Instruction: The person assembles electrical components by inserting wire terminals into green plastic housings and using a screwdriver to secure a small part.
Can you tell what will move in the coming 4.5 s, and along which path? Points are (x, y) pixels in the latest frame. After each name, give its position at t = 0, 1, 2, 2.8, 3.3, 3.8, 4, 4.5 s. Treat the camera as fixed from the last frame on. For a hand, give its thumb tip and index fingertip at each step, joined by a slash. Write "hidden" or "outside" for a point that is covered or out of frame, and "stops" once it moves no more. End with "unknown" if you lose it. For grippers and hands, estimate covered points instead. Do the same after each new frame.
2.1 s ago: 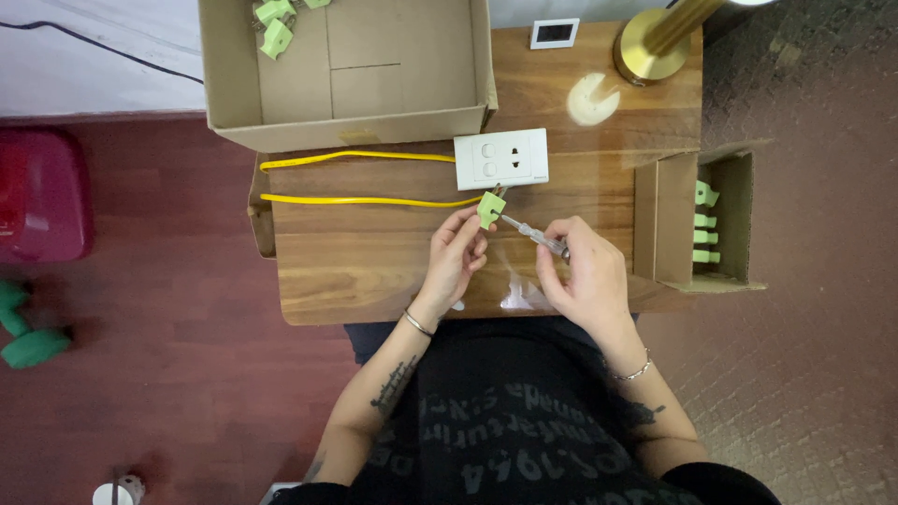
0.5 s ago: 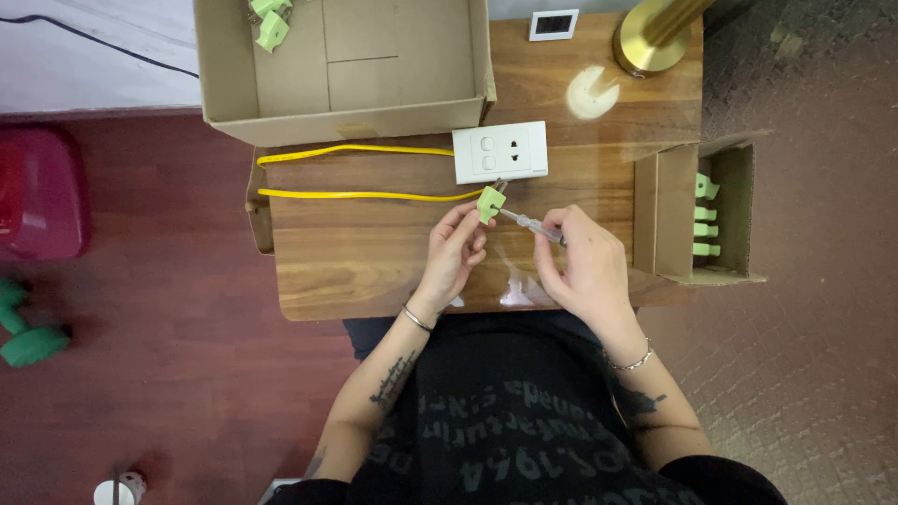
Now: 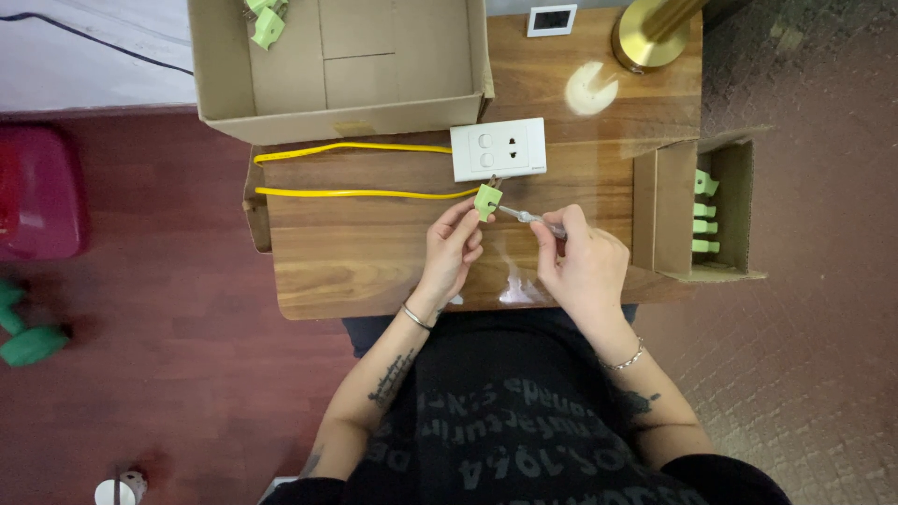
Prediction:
clear-handled tester screwdriver: (530, 217) (530, 218) (554, 215) (564, 185) stops
green plastic plug: (487, 201) (483, 199) (486, 200) (483, 206) (521, 218) (712, 182) (751, 180) (727, 149)
left hand: (476, 212)/(481, 196) (476, 212)/(478, 196) (477, 214)/(481, 199) (480, 220)/(480, 194) (529, 221)/(529, 205) (717, 196)/(715, 168) (753, 194)/(759, 172) (715, 168)/(738, 132)
right hand: (539, 227)/(551, 225) (534, 226)/(551, 225) (559, 209)/(567, 216) (561, 203)/(575, 198) (569, 185)/(577, 185) (589, 173)/(596, 175) (596, 174)/(604, 179) (595, 174)/(606, 187)

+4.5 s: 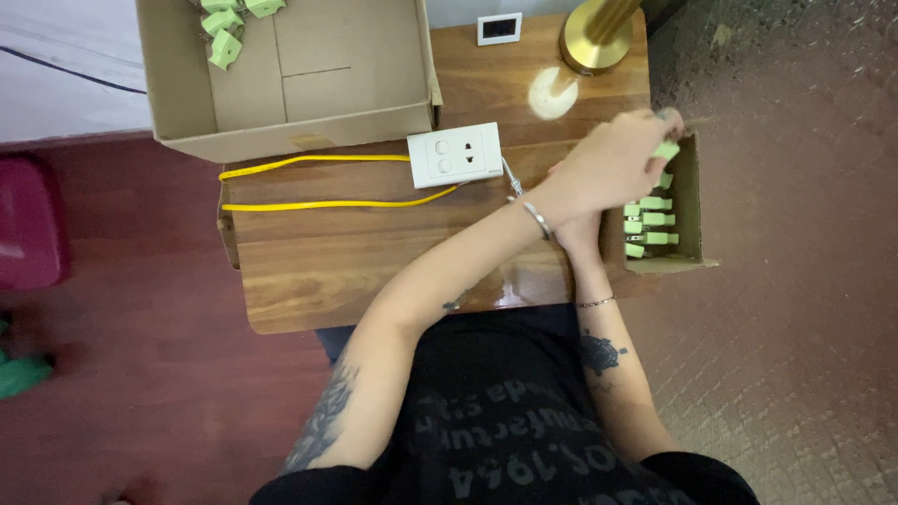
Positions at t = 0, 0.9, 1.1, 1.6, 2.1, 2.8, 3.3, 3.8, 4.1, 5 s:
green plastic plug: (666, 150) (553, 156) (534, 157) stops
green plastic plug: (664, 180) (664, 180) hidden hidden hidden hidden (669, 198) (670, 193) (670, 199) hidden
left hand: (657, 169)/(676, 133) (563, 146)/(569, 141) (644, 185)/(653, 193) (649, 184)/(661, 180) (640, 181)/(649, 176) (646, 189)/(649, 195) (643, 200)/(647, 202) (642, 195)/(648, 196) (643, 198)/(648, 199) (631, 217)/(642, 214)

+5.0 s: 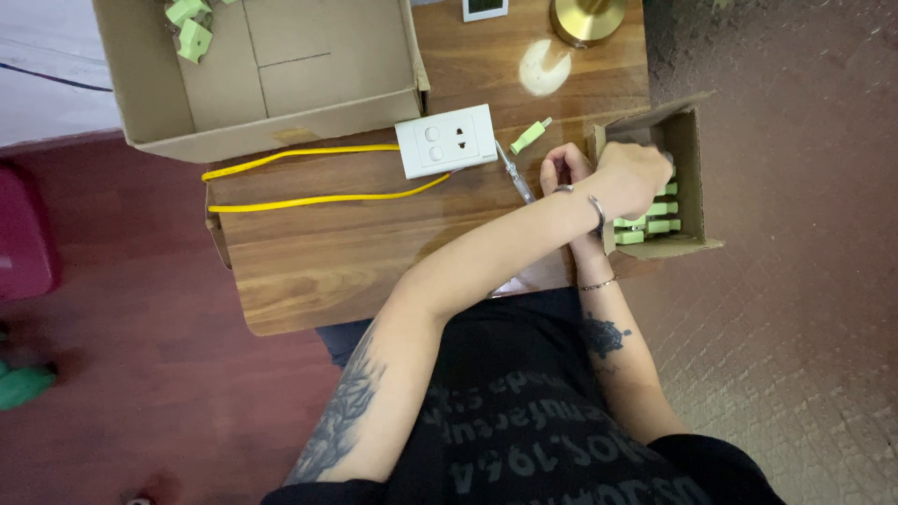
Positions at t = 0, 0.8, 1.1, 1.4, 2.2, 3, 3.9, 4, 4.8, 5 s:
left hand: (630, 194)/(642, 191) (646, 173)/(654, 177) (653, 172)/(660, 183) (665, 195)/(682, 203) (547, 137)/(549, 121) (656, 163)/(685, 145) (660, 177)/(669, 181) (664, 173)/(677, 178) (217, 20)/(226, 3) (229, 9)/outside
right hand: (546, 158)/(546, 165) (547, 159)/(546, 166) (547, 158)/(546, 167) (546, 159)/(545, 170) (547, 165)/(547, 172) (546, 162)/(545, 164) (547, 164)/(544, 169) (590, 168)/(589, 171) (550, 164)/(550, 177) (550, 164)/(551, 177)

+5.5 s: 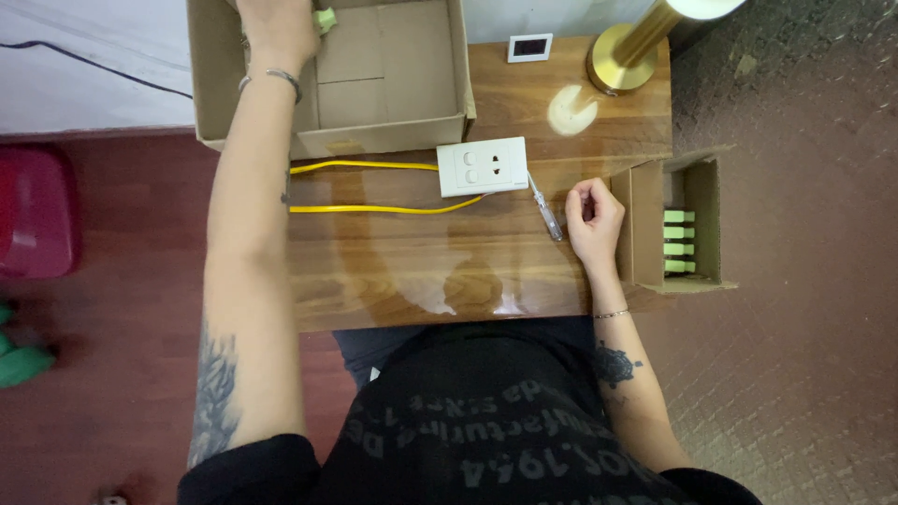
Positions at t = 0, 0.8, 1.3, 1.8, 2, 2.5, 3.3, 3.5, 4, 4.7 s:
clear-handled tester screwdriver: (543, 205) (543, 205) (543, 205) (543, 206) (544, 207) (578, 216) (516, 214) (517, 215) (514, 216) (508, 217)
green plastic plug: hidden (430, 191) (480, 238) (496, 239) (500, 238) (496, 232) stops
left hand: (327, 24)/(323, 12) (425, 209)/(429, 184) (478, 244)/(470, 238) (483, 245)/(492, 229) (490, 246)/(500, 229) (505, 246)/(491, 227) stops
right hand: (572, 191)/(571, 199) (570, 195)/(568, 199) (563, 214)/(564, 215) (553, 216)/(558, 212) (540, 219)/(556, 214) (567, 217)/(586, 215) (507, 214)/(513, 200) (506, 215)/(512, 199) (504, 218)/(508, 200) (496, 219)/(501, 218)

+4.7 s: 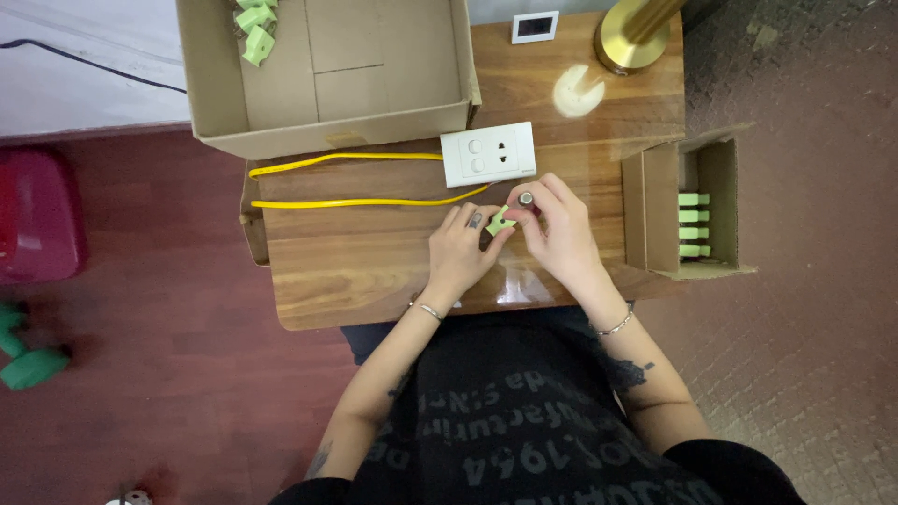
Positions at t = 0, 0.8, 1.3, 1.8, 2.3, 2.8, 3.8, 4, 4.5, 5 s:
right hand: (504, 206)/(509, 205) (511, 222)/(516, 207) (500, 230)/(505, 199) (522, 205)/(495, 191) (519, 208)/(501, 204) (494, 234)/(510, 210) (515, 209)/(497, 202) (496, 230)/(496, 189) (518, 204)/(495, 208) (495, 227)/(500, 212)

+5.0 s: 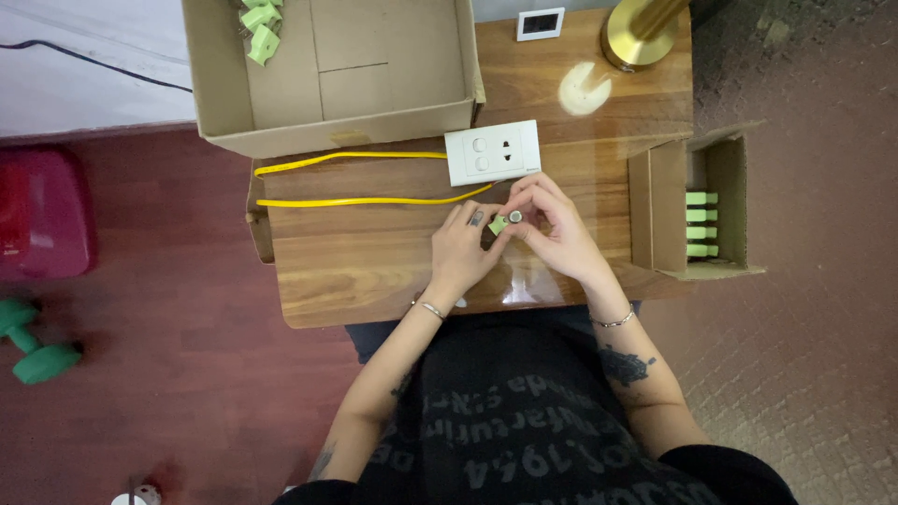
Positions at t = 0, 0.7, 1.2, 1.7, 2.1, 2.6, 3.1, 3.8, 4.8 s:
clear-handled tester screwdriver: (512, 217) (514, 215) (527, 216) (587, 186) (581, 164) stops
left hand: (509, 232)/(501, 215) (511, 230)/(501, 214) (511, 230)/(498, 216) (510, 230)/(497, 214) (510, 231)/(497, 213) (499, 239)/(494, 208) (502, 236)/(492, 217) (495, 251)/(493, 228) (496, 253)/(494, 229)
right hand: (499, 226)/(505, 211) (499, 223)/(509, 204) (522, 217)/(524, 203) (583, 189)/(599, 191) (582, 190)/(583, 188) (543, 213)/(538, 207) (535, 210)/(530, 207) (506, 247)/(508, 222) (517, 236)/(520, 211)

